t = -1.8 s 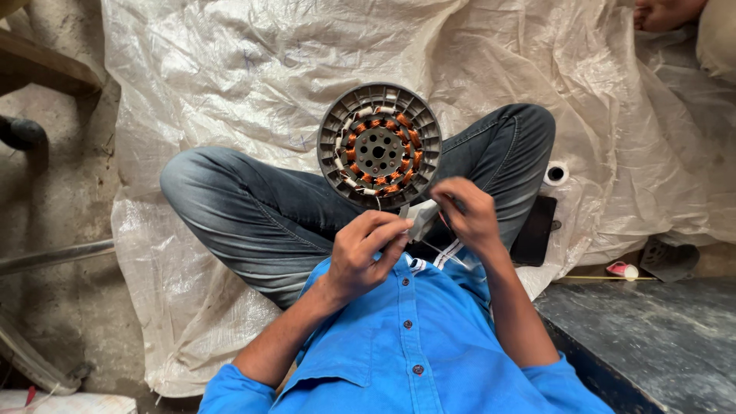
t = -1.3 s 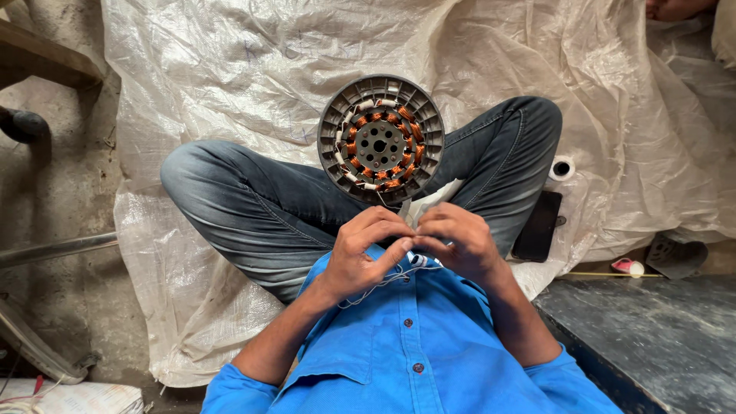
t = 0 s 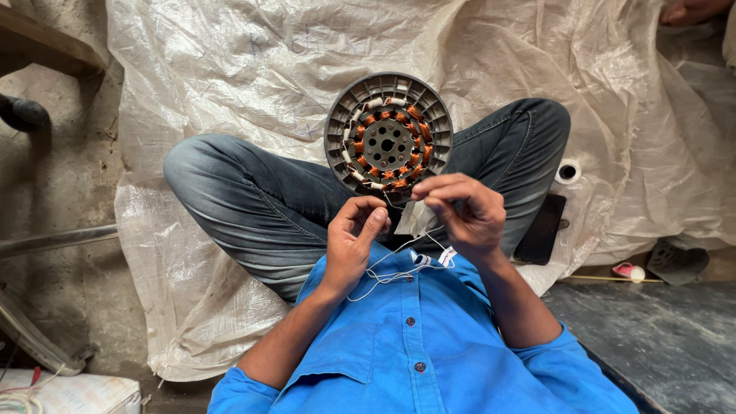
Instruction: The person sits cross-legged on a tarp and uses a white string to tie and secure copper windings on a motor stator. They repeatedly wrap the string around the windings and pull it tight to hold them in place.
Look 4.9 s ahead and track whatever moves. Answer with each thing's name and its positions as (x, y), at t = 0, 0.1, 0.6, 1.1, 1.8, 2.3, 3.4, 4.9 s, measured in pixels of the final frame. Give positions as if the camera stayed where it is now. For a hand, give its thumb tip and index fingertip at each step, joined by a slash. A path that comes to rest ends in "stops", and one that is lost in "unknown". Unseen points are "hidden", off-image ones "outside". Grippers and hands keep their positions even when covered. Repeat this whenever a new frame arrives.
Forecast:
white string: (383, 269) (376, 271) (371, 272) (371, 272) (377, 269) (385, 275) (349, 282) (338, 279)
left hand: (381, 213)/(386, 209) (378, 213)/(381, 209) (374, 214)/(376, 210) (371, 208)/(366, 199) (380, 201)/(378, 193) (392, 232)/(392, 225) (398, 274)/(408, 252) (398, 285)/(404, 273)
right hand: (424, 199)/(429, 194) (415, 188)/(422, 184) (405, 182)/(414, 181) (405, 160)/(405, 155) (388, 168)/(391, 161) (392, 176)/(395, 159) (377, 308)/(357, 300) (397, 316)/(392, 295)

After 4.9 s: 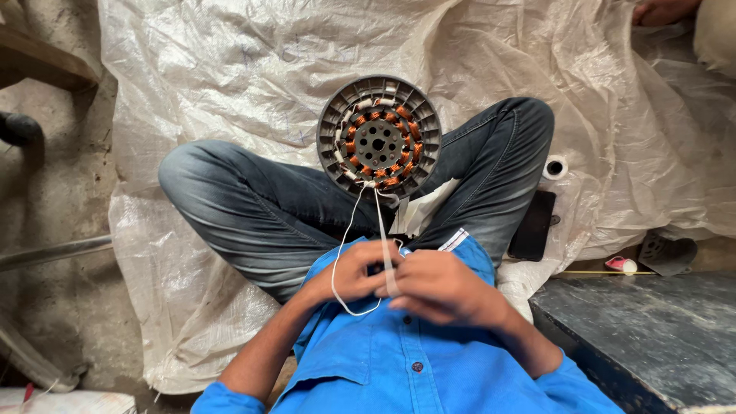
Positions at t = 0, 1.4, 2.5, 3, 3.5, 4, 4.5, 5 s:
white string: (337, 276) (380, 189) (375, 223) (411, 264) (404, 259) (407, 274) (405, 263) (408, 268)
left hand: (397, 281)/(402, 269) (377, 234)/(394, 243) (403, 270)/(410, 271) (417, 252)/(436, 259) (438, 315)/(445, 305) (396, 251)/(419, 247) (421, 309)/(424, 310) (357, 202)/(364, 187)
right hand: (397, 310)/(391, 290) (676, 177)/(671, 180) (399, 203)/(411, 192) (485, 368)/(478, 350) (385, 227)/(381, 226) (441, 367)/(435, 348) (387, 222)/(382, 215) (383, 220)/(374, 212)

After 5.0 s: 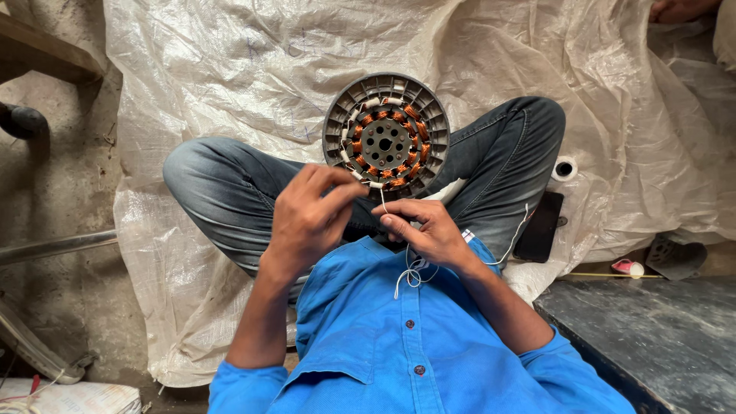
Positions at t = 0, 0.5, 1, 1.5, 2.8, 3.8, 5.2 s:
white string: (412, 269) (416, 261) (387, 216) (408, 246) (397, 225) (300, 209) (331, 196)
left hand: (360, 202)/(368, 188) (380, 192)/(383, 179) (378, 189)/(378, 178) (377, 194)/(373, 181) (347, 287)/(354, 264) (190, 153)/(184, 143) (318, 216)/(312, 201)
right hand: (387, 220)/(378, 212) (408, 247)/(401, 239) (387, 267)/(395, 267) (392, 150)/(395, 163) (504, 165)/(500, 164) (387, 196)/(387, 188) (401, 254)/(393, 244)

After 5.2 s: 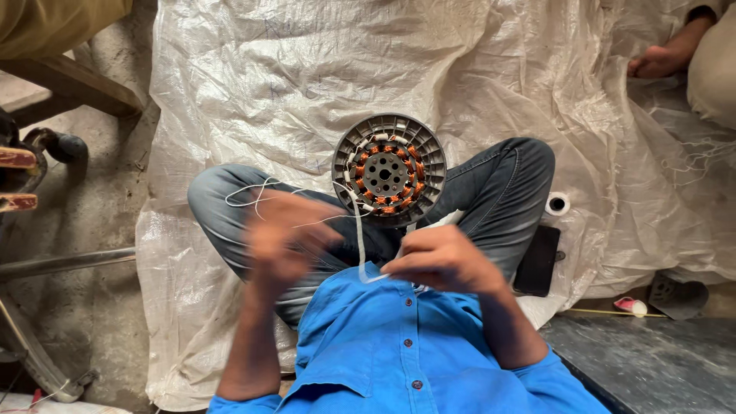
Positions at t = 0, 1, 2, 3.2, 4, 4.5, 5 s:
white string: (340, 215) (300, 225) (282, 208) (271, 203) stops
left hand: (327, 233)/(323, 218) (420, 269)/(411, 263) (384, 228)/(390, 233) (388, 215)/(388, 203) (388, 217)/(387, 201) (391, 219)/(394, 206) (383, 220)/(386, 206)
right hand: (404, 274)/(397, 263) (427, 218)/(412, 209) (412, 241)/(420, 232) (417, 191)/(418, 188) (408, 189)/(411, 185) (398, 190)/(400, 184) (400, 184)/(403, 178)

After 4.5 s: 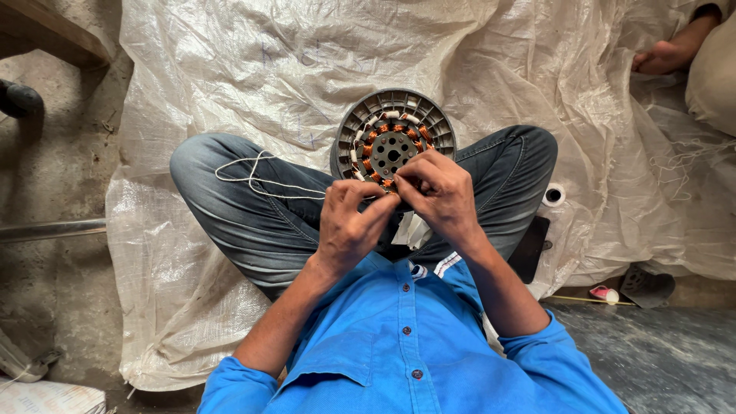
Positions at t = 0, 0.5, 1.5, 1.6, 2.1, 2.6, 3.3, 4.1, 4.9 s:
white string: (260, 186) (263, 186) (282, 193) (301, 206) (339, 242) (379, 198) (388, 194) (400, 213) (416, 260)
left hand: (390, 208)/(395, 195) (382, 208)/(387, 195) (388, 236)/(389, 226) (393, 238)/(394, 229) (396, 312)/(398, 309) (357, 209)/(374, 215) (378, 213)/(386, 216) (396, 225)/(400, 220) (396, 213)/(402, 205)
right hand: (400, 178)/(402, 171) (402, 172)/(405, 165) (382, 251)/(380, 230) (371, 289)/(369, 269) (408, 267)/(400, 249) (637, 191)/(618, 200) (434, 209)/(446, 191) (413, 220)/(434, 210) (406, 221)/(419, 209)

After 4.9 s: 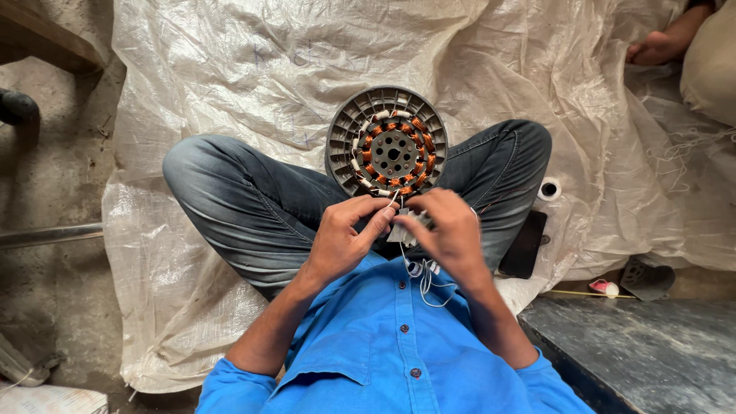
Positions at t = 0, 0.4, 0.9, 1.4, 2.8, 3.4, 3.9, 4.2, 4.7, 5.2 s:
white string: (409, 258) (415, 269) (382, 277) (417, 270) (413, 276) (412, 274) (410, 271) (411, 275) (409, 264) (409, 264)
left hand: (388, 212)/(394, 203) (386, 188)/(383, 171) (388, 237)/(398, 222) (374, 229)/(388, 218) (390, 201)/(384, 193) (392, 196)/(383, 191) (388, 204)/(383, 187) (384, 202)/(383, 185) stops
right hand: (399, 219)/(412, 206) (393, 236)/(396, 230) (397, 310)/(399, 301) (398, 219)/(392, 213) (393, 251)/(387, 237) (395, 252)/(389, 239) (393, 252)/(388, 237) (380, 239)/(374, 230) (378, 181)/(376, 173) (380, 186)/(379, 179)

